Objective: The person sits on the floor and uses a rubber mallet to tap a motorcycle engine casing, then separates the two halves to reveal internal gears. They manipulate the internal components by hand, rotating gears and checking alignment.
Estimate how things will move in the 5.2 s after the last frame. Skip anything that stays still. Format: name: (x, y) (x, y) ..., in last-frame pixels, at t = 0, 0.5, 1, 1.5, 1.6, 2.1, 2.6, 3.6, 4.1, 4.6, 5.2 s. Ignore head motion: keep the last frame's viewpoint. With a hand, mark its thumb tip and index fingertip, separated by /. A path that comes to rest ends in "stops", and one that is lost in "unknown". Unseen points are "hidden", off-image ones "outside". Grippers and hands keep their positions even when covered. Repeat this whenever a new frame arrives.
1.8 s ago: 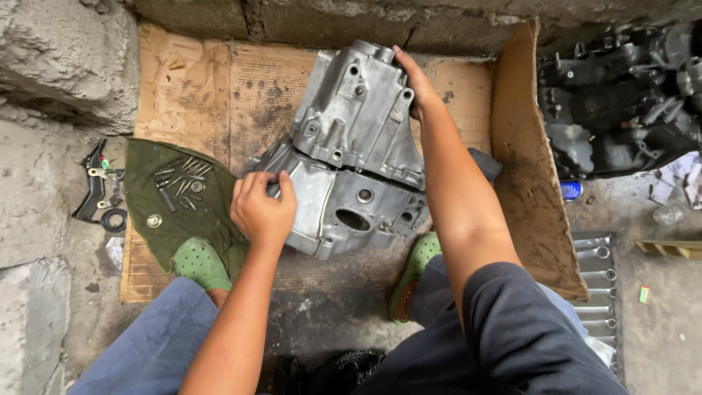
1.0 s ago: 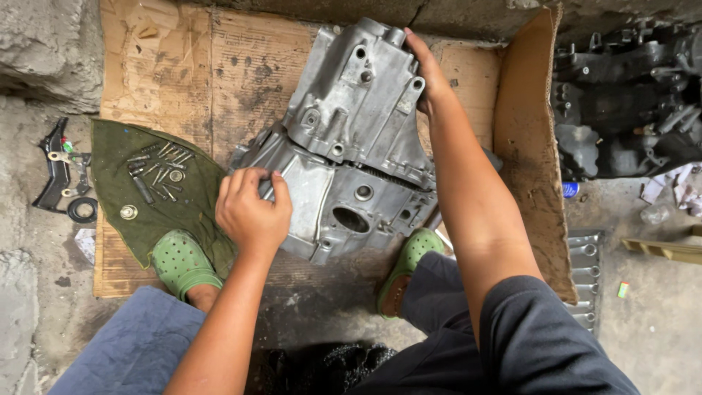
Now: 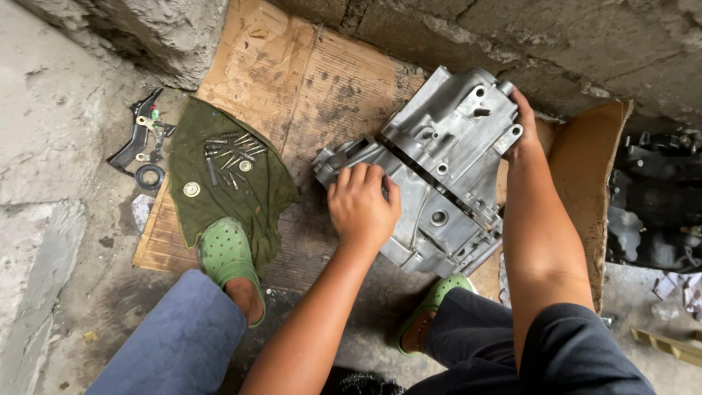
domed silver gearbox casing cover: (455, 140) (451, 140) (437, 150) (427, 168) (430, 165) (458, 149) (455, 147) (444, 147) (447, 139) (447, 137) (434, 142)
silver gearbox casing half with large gear: (408, 215) (411, 217) (396, 253) (379, 257) (383, 253) (381, 238) (394, 225) (413, 238) (420, 227) (394, 225) (376, 230)
left hand: (387, 179)/(380, 180) (381, 185)/(375, 187) (344, 215)/(335, 215) (281, 183)/(283, 184) (284, 192)/(281, 191) (342, 205)/(337, 199) (352, 209)/(354, 198) (347, 209)/(355, 198) (367, 182)/(372, 176) (344, 178)/(351, 174) (326, 188)/(333, 182)
right hand: (516, 85)/(491, 91) (515, 87)/(493, 94) (509, 107)/(483, 108) (500, 129)/(492, 116) (504, 124)/(489, 118) (521, 106)/(496, 109) (522, 106)/(503, 112) (502, 110)/(485, 114) (496, 101)/(477, 103) (497, 104)/(483, 109) (487, 104)/(484, 107)

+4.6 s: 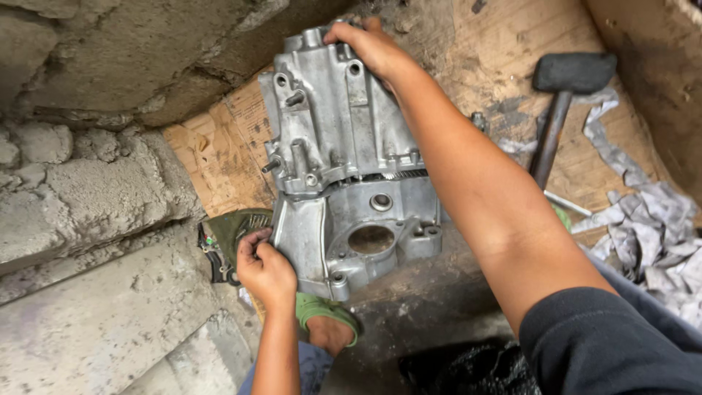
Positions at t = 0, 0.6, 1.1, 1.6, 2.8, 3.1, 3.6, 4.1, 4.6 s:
domed silver gearbox casing cover: (338, 108) (333, 123) (355, 104) (385, 100) (391, 101) (384, 109) (370, 122) (364, 120) (374, 118)
silver gearbox casing half with large gear: (353, 230) (352, 239) (339, 239) (282, 251) (297, 242) (327, 241) (349, 247) (341, 238) (339, 241)
left hand: (260, 245)/(267, 233) (263, 255)/(269, 244) (269, 255)/(274, 241) (275, 275)/(278, 262) (275, 269)/(272, 271) (279, 271)/(275, 273) (274, 272)/(272, 280) (267, 263)/(265, 266) (277, 272)/(270, 273)
right hand: (332, 38)/(357, 31) (323, 52)/(358, 26) (344, 27)/(347, 41) (386, 10)/(388, 19) (397, 15)/(392, 20) (399, 34)/(391, 39) (407, 50)/(396, 55) (403, 51)/(392, 56) (401, 45)/(391, 52)

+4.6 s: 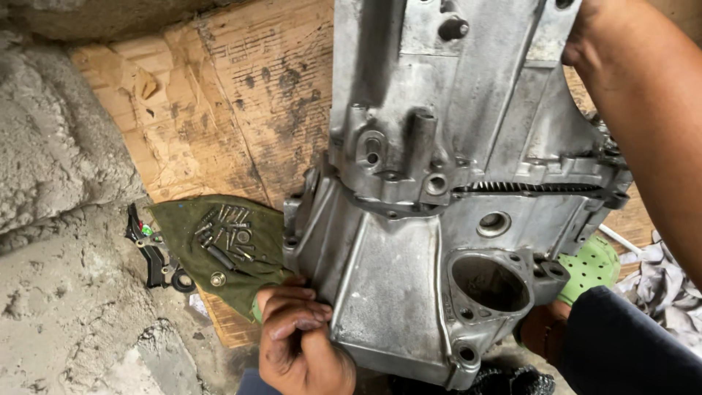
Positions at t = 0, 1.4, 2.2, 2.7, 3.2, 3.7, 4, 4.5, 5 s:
domed silver gearbox casing cover: (455, 88) (494, 60) (424, 84) (429, 58) (430, 67) (418, 117) (418, 103) (417, 57) (417, 47)
silver gearbox casing half with large gear: (428, 274) (345, 284) (424, 277) (421, 236) (418, 251) (399, 281) (399, 276) (410, 245) (411, 232)
left hand: (317, 313)/(314, 319) (340, 330)/(341, 335) (299, 312)/(300, 314) (287, 269)/(292, 275) (286, 290)/(292, 300) (293, 320)/(297, 320) (292, 313)/(295, 312) (288, 282)/(291, 284) (284, 264)/(288, 268)
right hand: outside outside outside outside outside (476, 9)/outside outside outside outside

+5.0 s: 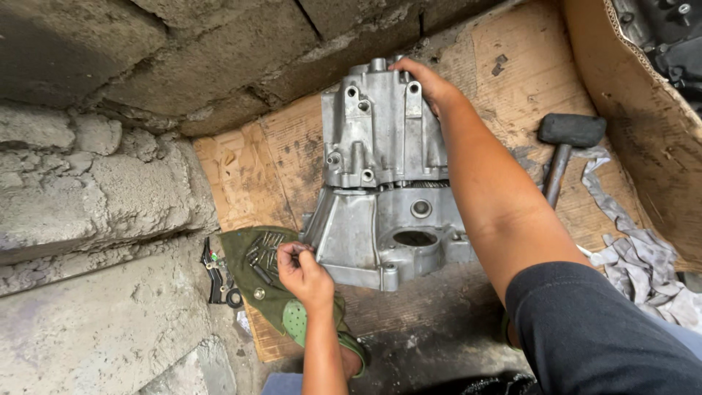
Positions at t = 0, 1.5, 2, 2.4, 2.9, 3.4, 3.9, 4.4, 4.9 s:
domed silver gearbox casing cover: (384, 127) (377, 176) (380, 141) (376, 133) (375, 141) (375, 187) (372, 227) (386, 268) (386, 275)
silver gearbox casing half with large gear: (384, 233) (386, 254) (390, 238) (392, 232) (389, 236) (389, 258) (400, 269) (405, 273) (405, 273)
left hand: (303, 252)/(306, 253) (330, 271)/(316, 257) (355, 240)/(316, 228) (352, 233)/(314, 219) (350, 247)/(315, 230) (302, 268)/(307, 257) (345, 278)/(339, 281) (367, 311)/(365, 314) (358, 300)/(362, 313)
right hand: (392, 67)/(385, 81) (374, 122)/(391, 86) (386, 79)/(383, 80) (386, 69)/(381, 78) (381, 76)/(385, 74) (374, 136)/(387, 97) (376, 222)/(391, 162) (382, 320)/(391, 260) (387, 329)/(388, 256)

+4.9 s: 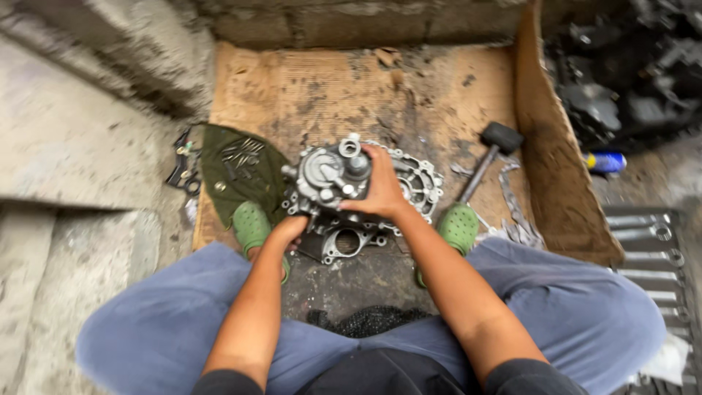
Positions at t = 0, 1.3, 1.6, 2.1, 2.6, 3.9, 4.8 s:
domed silver gearbox casing cover: (351, 181) (354, 197) (360, 212) (363, 229) (360, 235) (358, 225) (368, 203)
left hand: (316, 209)/(312, 228) (303, 162)/(314, 175) (308, 170)/(313, 186) (307, 192)/(313, 203) (308, 200)/(311, 212) (308, 211)/(315, 222) (293, 158)/(306, 172)
right hand: (346, 197)/(366, 144) (435, 176)/(446, 191) (447, 186)/(445, 205) (451, 201)/(443, 216) (449, 208)/(441, 216) (441, 185)/(434, 206) (490, 158)/(477, 171)

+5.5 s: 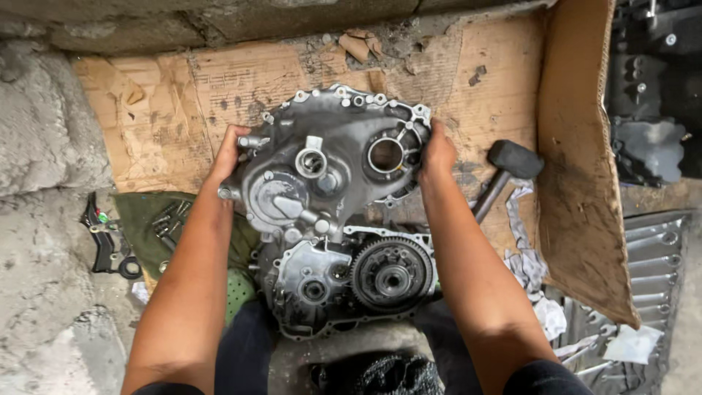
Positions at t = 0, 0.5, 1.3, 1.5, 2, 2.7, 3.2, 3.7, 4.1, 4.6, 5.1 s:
domed silver gearbox casing cover: (324, 162) (333, 147) (353, 151) (353, 148) (346, 146) (353, 162) (344, 185) (351, 186) stops
left hand: (246, 109)/(266, 121) (267, 90)/(283, 111) (317, 109)/(302, 124) (319, 105)/(306, 117) (311, 103)/(303, 113) (318, 110)/(279, 130) (227, 218)/(215, 207) (228, 271)/(228, 266) (302, 234)/(293, 226) (174, 342)/(170, 326) (217, 335)/(218, 321)
right hand: (441, 106)/(426, 120) (442, 107)/(428, 118) (434, 124)/(408, 125) (435, 119)/(406, 121) (441, 95)/(441, 97) (385, 130)/(398, 98) (379, 114)/(399, 89) unknown

